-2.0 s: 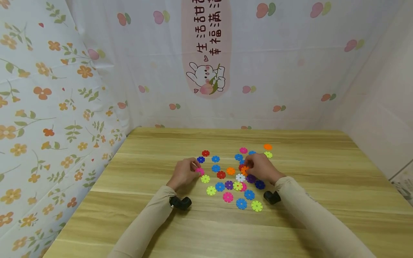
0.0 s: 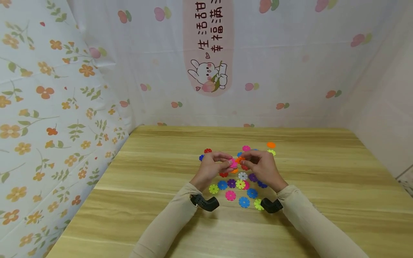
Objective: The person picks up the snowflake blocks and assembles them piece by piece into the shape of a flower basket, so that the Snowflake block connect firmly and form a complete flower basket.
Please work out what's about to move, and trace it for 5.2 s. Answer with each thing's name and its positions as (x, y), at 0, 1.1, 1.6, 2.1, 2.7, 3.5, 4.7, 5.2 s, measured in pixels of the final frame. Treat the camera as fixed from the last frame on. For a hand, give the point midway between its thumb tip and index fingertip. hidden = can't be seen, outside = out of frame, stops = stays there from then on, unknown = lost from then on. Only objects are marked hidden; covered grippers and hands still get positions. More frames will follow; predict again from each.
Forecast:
orange snowflake block: (239, 161) (229, 158) (226, 158) (228, 161) (233, 161) (232, 162) (224, 164) (228, 164)
light blue snowflake block: (252, 193) (252, 193) (251, 190) (245, 170) (239, 164) (237, 164) (229, 162) (234, 163)
purple snowflake block: (253, 177) (253, 177) (253, 177) (253, 177) (253, 177) (253, 177) (252, 176) (243, 166)
left hand: (234, 161) (228, 162) (229, 160) (231, 163) (237, 163) (237, 162) (234, 165) (239, 168)
right hand: (242, 160) (248, 172) (251, 192) (248, 170) (242, 162) (240, 164) (253, 177) (246, 167)

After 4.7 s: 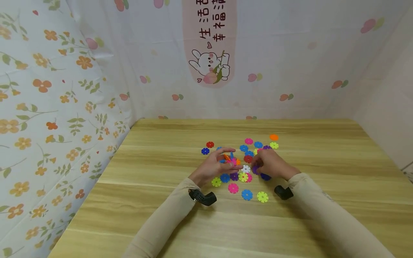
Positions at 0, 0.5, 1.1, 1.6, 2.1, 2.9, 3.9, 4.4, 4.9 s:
purple snowflake block: (255, 170) (247, 160) (244, 159) (243, 160) (244, 158) (243, 157) (244, 155) (237, 155) (234, 153)
dark blue snowflake block: (265, 176) (265, 176) (265, 176) (265, 176) (265, 176) (265, 176) (265, 176) (265, 176) (272, 182)
left hand: (237, 159) (242, 161) (245, 161) (244, 163) (243, 161) stops
right hand: (256, 171) (249, 161) (245, 159) (244, 160) (248, 155) (246, 156) (247, 154) (260, 174) (268, 178)

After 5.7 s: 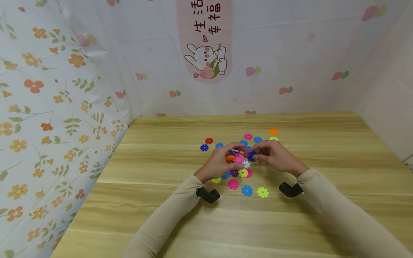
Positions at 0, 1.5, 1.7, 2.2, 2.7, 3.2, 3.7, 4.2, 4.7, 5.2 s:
purple snowflake block: (237, 153) (231, 152) (232, 150) (231, 152) (230, 153) (230, 151) (230, 151) (231, 151) (229, 152) (227, 155)
dark blue snowflake block: (252, 156) (236, 152) (236, 152) (235, 152) (234, 151) (234, 151) (233, 150) (235, 149) (232, 150) (230, 152)
yellow snowflake block: (243, 173) (243, 173) (243, 173) (245, 171) (244, 154) (243, 150) (243, 150) (242, 151) (238, 150) (236, 150)
pink snowflake block: (249, 173) (249, 173) (249, 173) (249, 173) (249, 173) (249, 173) (249, 173) (249, 173) (249, 173) (254, 163)
left hand: (248, 158) (242, 158) (243, 155) (244, 156) (245, 155) (246, 152) (245, 150) (248, 151) (243, 156) (245, 153)
right hand: (254, 156) (250, 165) (245, 174) (247, 171) (249, 152) (248, 149) (248, 149) (246, 151) (250, 166) (252, 163)

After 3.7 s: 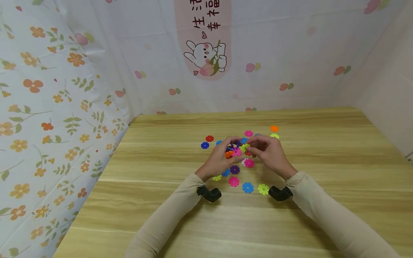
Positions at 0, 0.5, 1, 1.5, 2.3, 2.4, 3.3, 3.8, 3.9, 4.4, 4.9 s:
orange snowflake block: (229, 154) (231, 154) (231, 155) (231, 157) (231, 155) (231, 155) (237, 158) (241, 160) (238, 158) (237, 161) (236, 161)
purple snowflake block: (230, 149) (232, 148) (229, 150) (227, 153) (228, 153) (227, 153) hidden hidden hidden hidden (230, 159)
dark blue snowflake block: (234, 148) (235, 147) (232, 148) (230, 149) (229, 149) (229, 149) (232, 155) (227, 153) stops
yellow snowflake block: (244, 148) (243, 148) (239, 147) (236, 147) (237, 145) (237, 144) (236, 150) (230, 148) (227, 147) (228, 149) (231, 149)
pink snowflake block: (249, 163) (249, 163) (249, 163) (252, 161) (243, 150) (244, 149) (244, 151) (235, 146) (232, 145) (233, 147) (237, 147)
white snowflake block: (245, 162) (245, 162) (245, 162) (245, 162) (245, 162) (245, 162) (245, 162) (245, 162) (245, 162) (247, 163) (245, 151)
left hand: (246, 147) (248, 148) (244, 153) (245, 150) (244, 148) (245, 147) (246, 154) (240, 154) (238, 150) (238, 147) (244, 153)
right hand: (249, 147) (247, 148) (250, 163) (253, 161) (247, 149) (247, 149) (246, 152) (247, 155) (248, 158) (249, 162) (247, 150)

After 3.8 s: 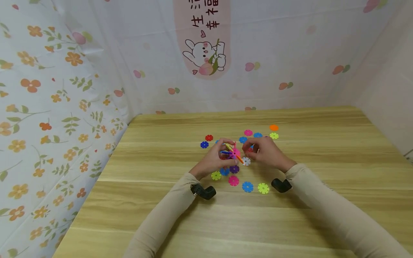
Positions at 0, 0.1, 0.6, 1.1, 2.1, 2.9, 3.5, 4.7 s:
white snowflake block: (247, 161) (247, 161) (247, 162) (244, 150) (243, 152) (236, 145) (235, 144) (240, 146)
light blue snowflake block: (248, 186) (248, 186) (248, 186) (248, 186) (248, 186) (247, 190) (248, 187) (243, 151)
right hand: (247, 154) (248, 157) (248, 161) (246, 149) (243, 153) (250, 184) (249, 191) (246, 153)

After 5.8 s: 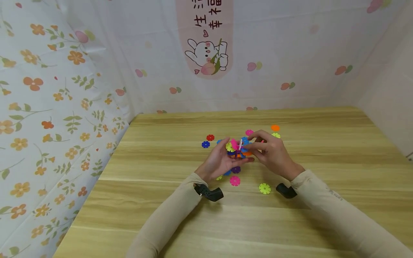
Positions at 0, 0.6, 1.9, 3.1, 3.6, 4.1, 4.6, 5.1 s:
pink snowflake block: (239, 151) (237, 153) (233, 151) (231, 150) (232, 151) (235, 152) stops
orange snowflake block: (247, 154) (244, 149) (241, 154) (239, 151) (240, 153) (243, 154) stops
pink snowflake block: (236, 145) (235, 156) (231, 145) (228, 145) (230, 146) (233, 146) stops
white snowflake block: (241, 144) (240, 157) (237, 144) (233, 143) (234, 146) (238, 146) stops
light blue snowflake block: (245, 142) (244, 154) (241, 149) (238, 146) (239, 148) (242, 149) stops
yellow snowflake block: (265, 188) (265, 188) (265, 188) (262, 186) (264, 186) (263, 152) (253, 142) (253, 143)
left hand: (237, 138) (239, 140) (245, 148) (243, 147) (245, 150) (247, 151) stops
right hand: (250, 151) (247, 159) (258, 168) (264, 190) (265, 189) (262, 153) (257, 141) (255, 141)

